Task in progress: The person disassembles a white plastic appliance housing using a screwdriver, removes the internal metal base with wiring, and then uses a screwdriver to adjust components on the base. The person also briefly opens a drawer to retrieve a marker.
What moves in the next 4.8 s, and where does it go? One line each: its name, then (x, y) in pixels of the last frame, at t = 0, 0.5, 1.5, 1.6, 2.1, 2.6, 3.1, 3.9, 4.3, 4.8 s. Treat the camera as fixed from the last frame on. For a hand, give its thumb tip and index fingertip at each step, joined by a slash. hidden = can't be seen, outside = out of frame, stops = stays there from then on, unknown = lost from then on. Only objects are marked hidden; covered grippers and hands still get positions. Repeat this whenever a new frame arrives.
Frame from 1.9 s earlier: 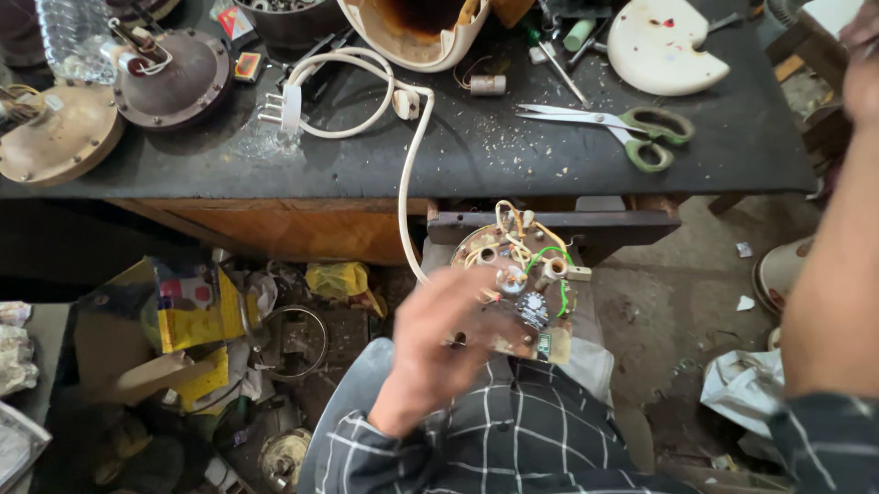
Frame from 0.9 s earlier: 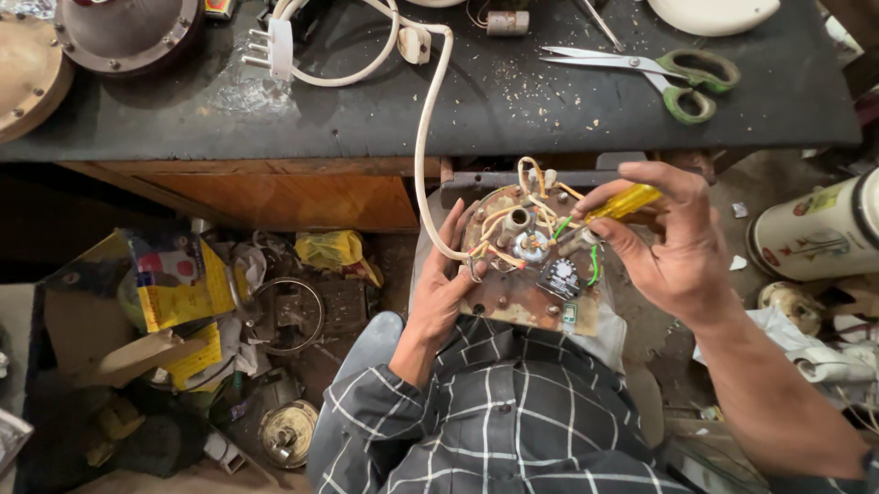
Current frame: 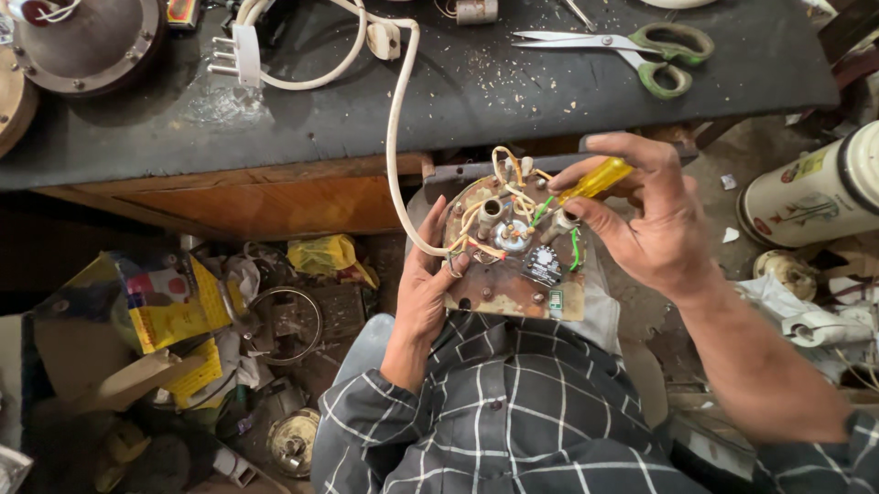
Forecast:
yellow-handled screwdriver: (578, 189) (569, 193) (546, 201) (552, 193) (552, 197) (542, 199) stops
left hand: (472, 258)/(443, 201) (472, 259)/(441, 201) (513, 191)/(538, 146) (511, 208)/(530, 157) (512, 211)/(525, 166) (512, 207)/(523, 162) (512, 205)/(521, 160) stops
right hand: (568, 204)/(597, 145) (559, 210)/(577, 143) (532, 217)/(541, 169) (535, 213)/(545, 160) (536, 216)/(548, 159) (528, 219)/(534, 166) (523, 221)/(530, 176) (532, 213)/(514, 150) (523, 214)/(517, 145) (536, 216)/(521, 155)

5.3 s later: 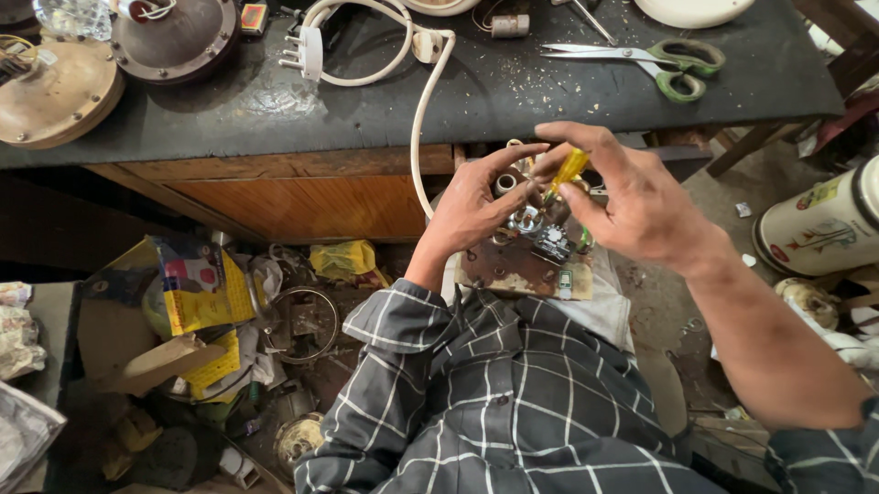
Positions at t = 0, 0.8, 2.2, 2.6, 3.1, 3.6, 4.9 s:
yellow-handled screwdriver: (564, 174) (570, 167) (612, 153) (593, 161) (581, 154) (572, 161) (562, 166)
left hand: (535, 187)/(542, 146) (533, 187)/(542, 143) (477, 227)/(479, 160) (461, 238)/(465, 176) (452, 257)/(463, 199) (454, 257)/(469, 202) (460, 255)/(472, 205)
right hand: (551, 194)/(555, 126) (542, 189)/(553, 121) (588, 166)/(619, 104) (571, 172)/(595, 106) (559, 171)/(579, 101) (553, 181)/(564, 114) (547, 194)/(541, 129)

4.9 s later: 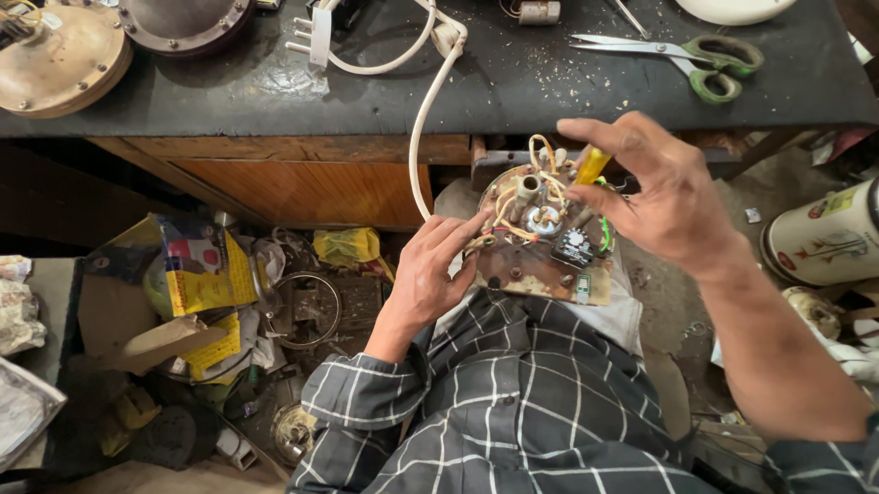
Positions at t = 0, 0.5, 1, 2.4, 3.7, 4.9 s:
yellow-handled screwdriver: (586, 172) (583, 167) (584, 160) (576, 167) (571, 200) (555, 172)
left hand: (472, 255)/(490, 206) (471, 254)/(488, 206) (468, 256)/(487, 207) (499, 294)/(477, 191) (502, 293)/(478, 195) (496, 293)/(471, 197)
right hand: (568, 199)/(567, 131) (572, 193)/(568, 127) (567, 192)/(546, 172) (555, 214)/(555, 184) (560, 224)/(568, 195) (557, 220)/(547, 202)

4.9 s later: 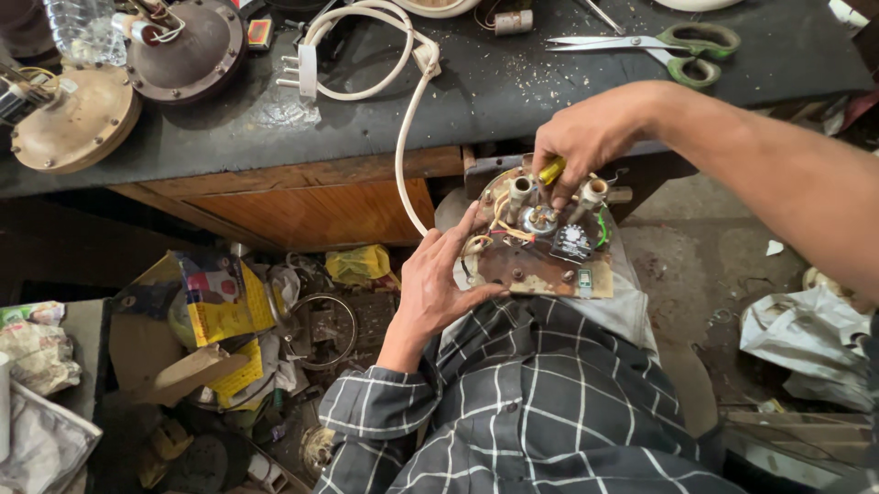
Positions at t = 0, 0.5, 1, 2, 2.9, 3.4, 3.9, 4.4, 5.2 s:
yellow-handled screwdriver: (554, 169) (550, 176) (562, 174) (561, 175) (579, 132) (599, 112) (582, 140) (578, 145) (568, 160)
right hand: (561, 216)/(550, 199) (574, 207)/(542, 180) (563, 209)/(551, 177) (561, 196)/(549, 177) (598, 172)/(568, 153) (574, 141)/(559, 126) (556, 162)/(569, 109) (555, 170)/(564, 121) (555, 187)/(540, 160)

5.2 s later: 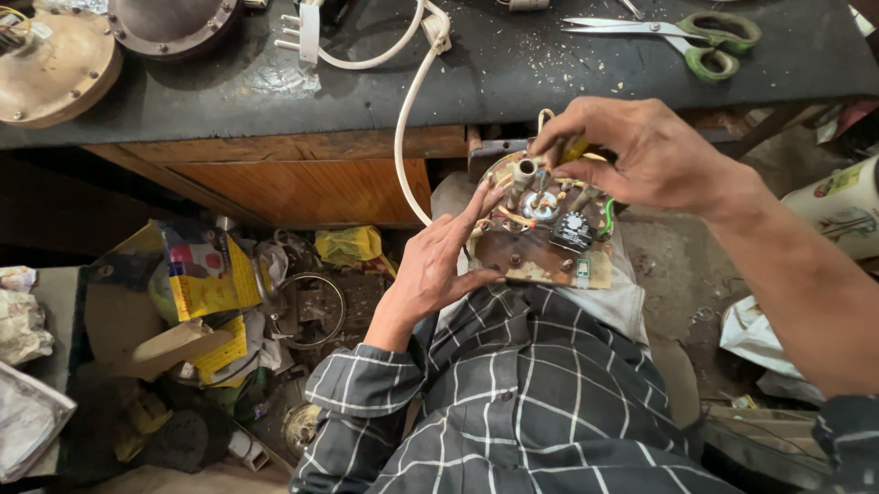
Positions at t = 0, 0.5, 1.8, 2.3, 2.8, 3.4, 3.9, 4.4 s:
yellow-handled screwdriver: (573, 150) (552, 162) (577, 147) (593, 139) (584, 144) (556, 161) (550, 164) (546, 171)
right hand: (556, 177)/(544, 148) (535, 186)/(512, 153) (541, 162)/(552, 114) (552, 158)/(570, 109) (546, 163)/(564, 116) (548, 189)/(530, 150) (551, 176)/(537, 153) (554, 176)/(532, 160)

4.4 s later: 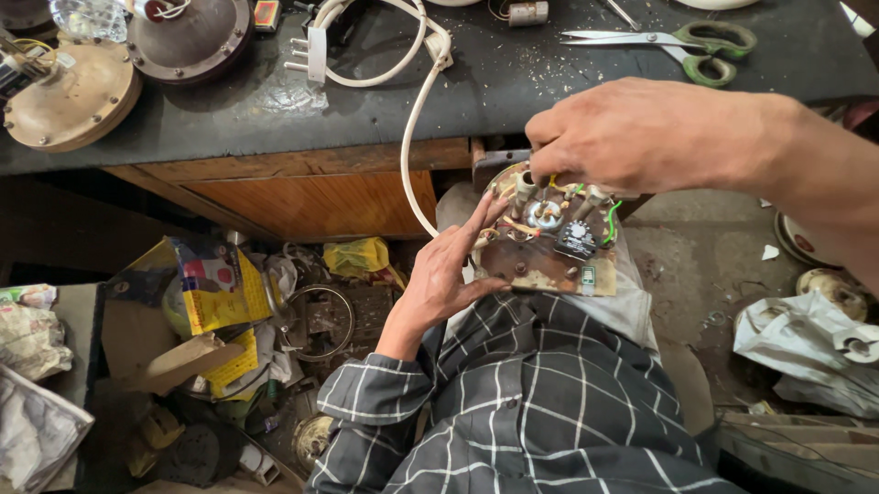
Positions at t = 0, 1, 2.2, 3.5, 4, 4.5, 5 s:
yellow-handled screwdriver: (554, 180) (550, 173) (571, 134) (554, 185) stops
right hand: (562, 184)/(539, 169) (555, 192)/(559, 162) (572, 147)/(545, 117) (545, 209)/(545, 176) stops

